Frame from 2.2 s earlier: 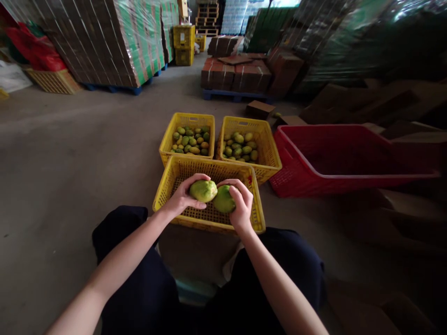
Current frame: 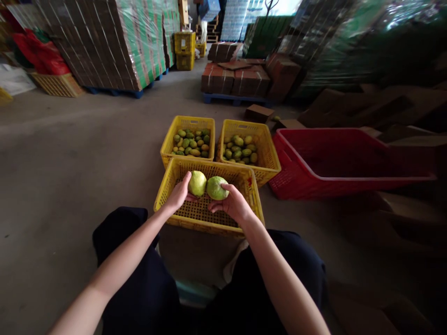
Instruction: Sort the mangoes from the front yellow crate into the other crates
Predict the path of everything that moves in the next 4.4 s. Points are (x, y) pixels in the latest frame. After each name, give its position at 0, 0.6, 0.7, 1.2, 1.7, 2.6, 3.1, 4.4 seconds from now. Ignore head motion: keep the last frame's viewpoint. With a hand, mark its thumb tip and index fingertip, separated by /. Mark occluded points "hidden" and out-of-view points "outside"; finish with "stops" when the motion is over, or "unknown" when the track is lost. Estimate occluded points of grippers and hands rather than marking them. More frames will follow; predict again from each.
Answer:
pale yellow-green mango: (197, 183) (198, 180) (200, 179) (200, 175) (197, 176) (214, 196) (207, 201) (236, 182)
green mango: (217, 188) (217, 188) (218, 187) (216, 185) (215, 185) (229, 183) (196, 209) (199, 180)
left hand: (192, 171)/(200, 183) (191, 166)/(200, 177) (192, 165)/(200, 177) (194, 166)/(199, 175) (190, 165)/(197, 173) (210, 209)/(216, 190) (207, 218)/(210, 184) (190, 166)/(204, 177)
right hand: (219, 185)/(212, 190) (221, 189)/(215, 190) (223, 189)/(217, 189) (221, 190)/(214, 181) (219, 189)/(212, 181) (228, 189)/(230, 168) (215, 183)/(197, 192) (234, 183)/(237, 173)

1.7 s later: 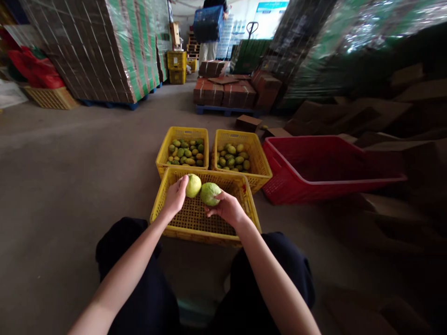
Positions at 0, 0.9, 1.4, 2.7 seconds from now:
pale yellow-green mango: (193, 185) (210, 205) (204, 210) (231, 191)
green mango: (210, 194) (223, 191) (193, 219) (195, 189)
left hand: (186, 175)/(193, 182) (206, 218)/(211, 199) (205, 227)/(206, 194) (186, 177)/(200, 186)
right hand: (214, 198)/(208, 189) (223, 198)/(224, 177) (211, 192)/(193, 202) (228, 192)/(230, 181)

